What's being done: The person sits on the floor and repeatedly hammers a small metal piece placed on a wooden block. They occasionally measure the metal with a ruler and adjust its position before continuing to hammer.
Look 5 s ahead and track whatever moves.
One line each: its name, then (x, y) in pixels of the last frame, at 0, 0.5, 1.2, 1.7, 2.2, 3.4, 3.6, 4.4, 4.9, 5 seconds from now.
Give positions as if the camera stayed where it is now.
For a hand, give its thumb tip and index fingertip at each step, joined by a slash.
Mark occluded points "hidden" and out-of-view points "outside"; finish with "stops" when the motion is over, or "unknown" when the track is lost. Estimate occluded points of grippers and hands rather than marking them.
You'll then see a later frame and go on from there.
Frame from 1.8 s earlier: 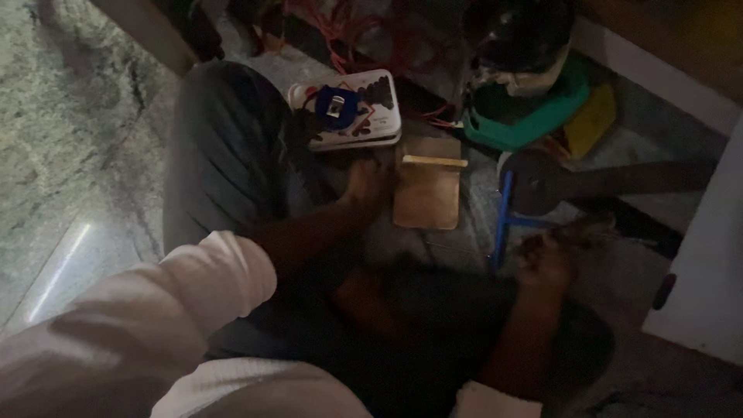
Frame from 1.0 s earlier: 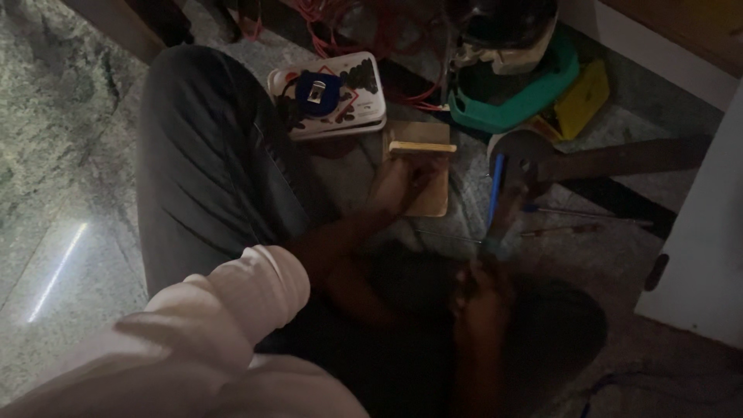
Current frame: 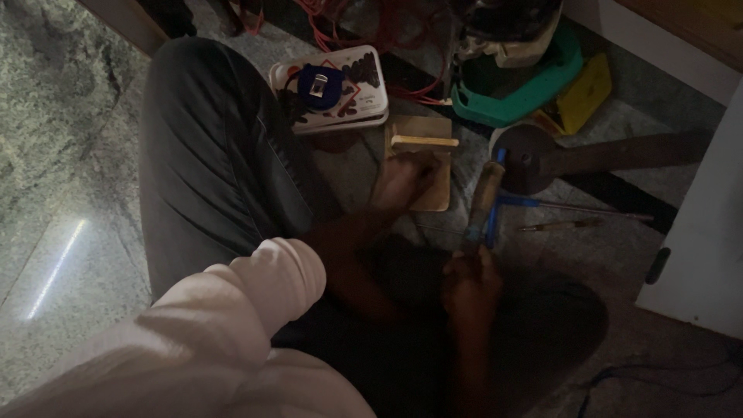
wooden-handled chisel: (482, 207) (453, 205) (452, 201) (446, 208) (448, 203) (527, 227) (536, 228) (525, 229) stops
left hand: (434, 172)/(437, 166) (432, 179)/(431, 145) (427, 146)/(430, 166) (425, 155)/(428, 160) (433, 166)/(428, 146) (470, 189)/(466, 188) (477, 228)/(474, 224) (403, 179)/(410, 175) (409, 170)/(416, 160) (412, 169)/(417, 158)
right hand: (459, 254)/(456, 253) (441, 270)/(444, 267) (427, 275)/(449, 251) (419, 286)/(436, 285) (427, 277)/(432, 272) (495, 267)/(476, 268) (496, 271)/(481, 270) (478, 277)/(479, 267) (483, 277)/(482, 270) (483, 274)/(482, 265)

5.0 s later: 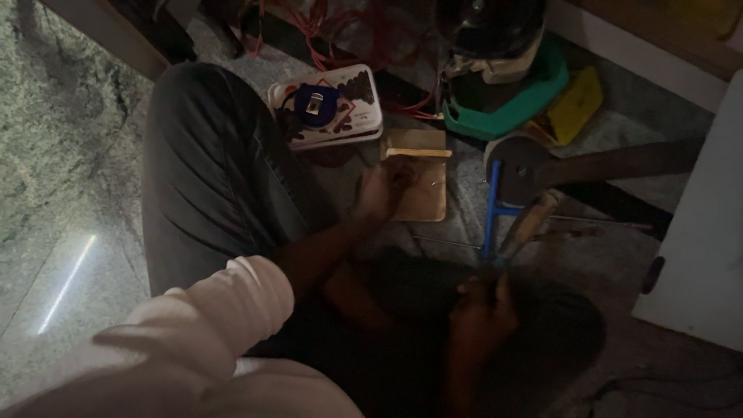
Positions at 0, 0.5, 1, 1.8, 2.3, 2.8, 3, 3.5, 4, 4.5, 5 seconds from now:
wooden-handled chisel: (521, 232) (517, 229) (486, 212) (434, 209) (436, 209) (431, 209) (447, 204) (447, 201) (458, 208) (550, 242) (539, 242)
left hand: (409, 178)/(413, 168) (408, 176)/(415, 175) (412, 180)/(416, 176) (417, 184)/(412, 158) (419, 182)/(414, 158) (412, 177)/(410, 149) (417, 173)/(414, 164) (419, 180)/(414, 163) (395, 151)/(414, 163) (495, 189)/(500, 183) (430, 247)/(437, 245)
right hand: (480, 280)/(480, 272) (478, 278)/(472, 273) (458, 278)/(460, 272) (423, 283)/(434, 263) (426, 282)/(428, 279) (420, 289)/(432, 270) (429, 273)/(443, 265) (429, 278)/(433, 266) (439, 275)/(446, 272) (515, 288)/(504, 280) (491, 292)/(492, 284)

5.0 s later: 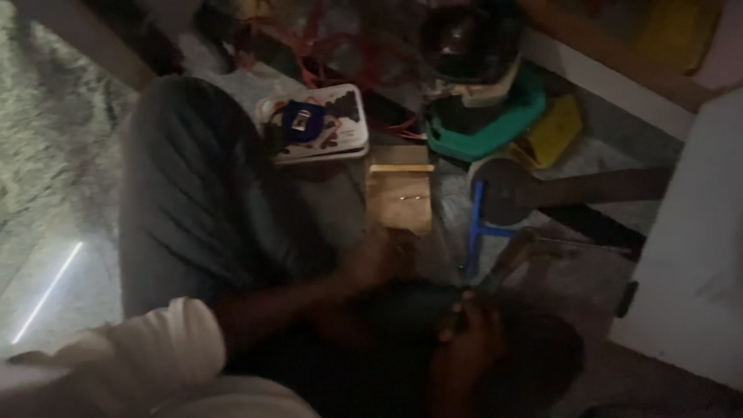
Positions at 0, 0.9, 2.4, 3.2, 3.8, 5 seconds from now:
wooden-handled chisel: (506, 262) (496, 263) (401, 228) (401, 234) (402, 231) (499, 276)
left hand: (404, 264)/(411, 262) (371, 194)/(378, 187) (388, 203)/(377, 176) (385, 198)/(373, 166) (384, 197)/(377, 184) (417, 283)/(428, 255)
right hand: (460, 310)/(461, 302) (461, 293)/(461, 299) (395, 303)/(397, 287) (393, 305)/(401, 299) (395, 309)/(401, 304) (460, 294)/(460, 302)

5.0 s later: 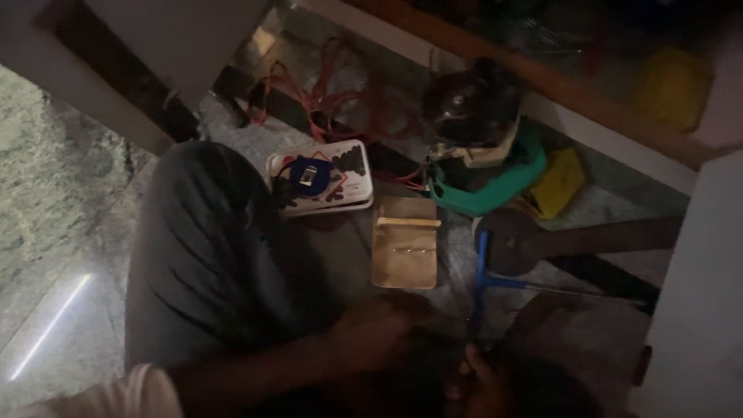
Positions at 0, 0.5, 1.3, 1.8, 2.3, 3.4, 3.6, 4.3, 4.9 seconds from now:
wooden-handled chisel: (509, 326) (526, 325) (516, 313) (506, 316) (509, 316) (514, 328) (513, 321) (511, 302) (399, 276)
yellow plastic box: (554, 185) (573, 178) (577, 182) (569, 185) (575, 187) stops
left hand: (419, 344)/(431, 313) (589, 246)/(578, 243) (571, 174)/(566, 177) (567, 161)/(564, 170) (570, 191)/(562, 191) (368, 228)/(377, 232) (378, 237)/(380, 230) (381, 239)/(382, 236) (388, 239)/(380, 218)
right hand: (467, 345)/(468, 353) (474, 344)/(476, 348) (479, 344)/(480, 345) (480, 346)/(482, 347) (481, 340)/(484, 340) (468, 352)/(474, 349) (458, 354)/(453, 341) (458, 351)/(463, 347) (401, 349)/(407, 331)

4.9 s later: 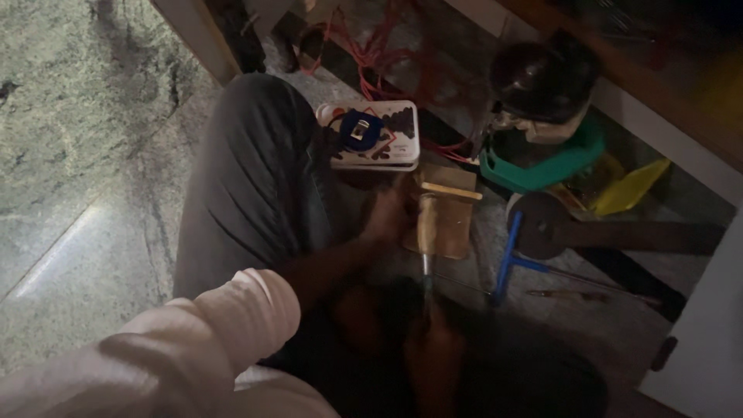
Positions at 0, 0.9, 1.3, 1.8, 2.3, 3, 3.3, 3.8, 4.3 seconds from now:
wooden-handled chisel: (426, 246) (424, 249) (441, 248) (434, 250) (423, 256) (516, 289) (512, 281) (452, 259) (449, 254)
left hand: (413, 211)/(409, 189) (410, 207)/(410, 187) (408, 210)/(410, 182) (409, 210)/(404, 176) (410, 212)/(409, 187) (428, 220)/(436, 206) (426, 216)/(434, 212) (433, 221)/(429, 215) (434, 215)/(437, 204)
right hand: (419, 316)/(425, 300) (422, 321)/(429, 323) (420, 318)/(432, 306) (416, 323)/(430, 306) (415, 331)/(429, 312) (476, 336)/(474, 324) (466, 325)/(469, 327) (436, 320)/(443, 315) (433, 327)/(442, 313)

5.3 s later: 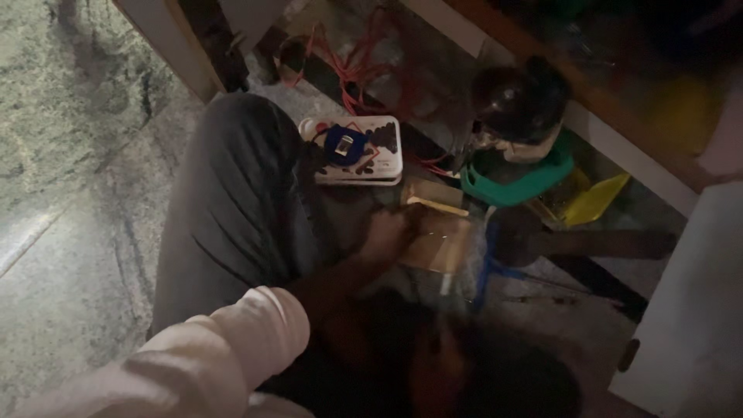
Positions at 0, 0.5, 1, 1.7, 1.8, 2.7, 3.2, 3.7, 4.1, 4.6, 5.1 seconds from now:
wooden-handled chisel: (450, 267) (481, 285) (550, 306) (586, 310) stops
blue tape measure: (344, 144) (344, 144) (344, 144) (353, 135) (384, 146) (390, 254) (379, 242) (382, 244) (379, 240) (384, 241) (387, 244)
thin pen: (542, 300) (542, 300) (542, 300) (542, 300) (542, 300) (542, 300) (542, 300) (542, 300) (543, 300) (544, 301) (492, 278)
left hand: (418, 227)/(421, 212) (409, 237)/(414, 221) (403, 237)/(412, 221) (378, 153)/(368, 134) (379, 169)/(390, 131) (415, 264)/(408, 254) (379, 268)/(374, 259) (390, 249)/(383, 252) (387, 241)/(384, 234) (394, 246)/(388, 241) (398, 248)/(393, 248)
right hand: (429, 332)/(441, 324) (449, 334)/(447, 332) (511, 313)/(510, 307) (533, 286)/(528, 283) (546, 284)/(542, 281) (466, 275)/(468, 275) (458, 266)/(466, 262) (465, 266)/(467, 262) (547, 285)/(541, 285) (534, 278)/(523, 280) (486, 264)/(477, 264)

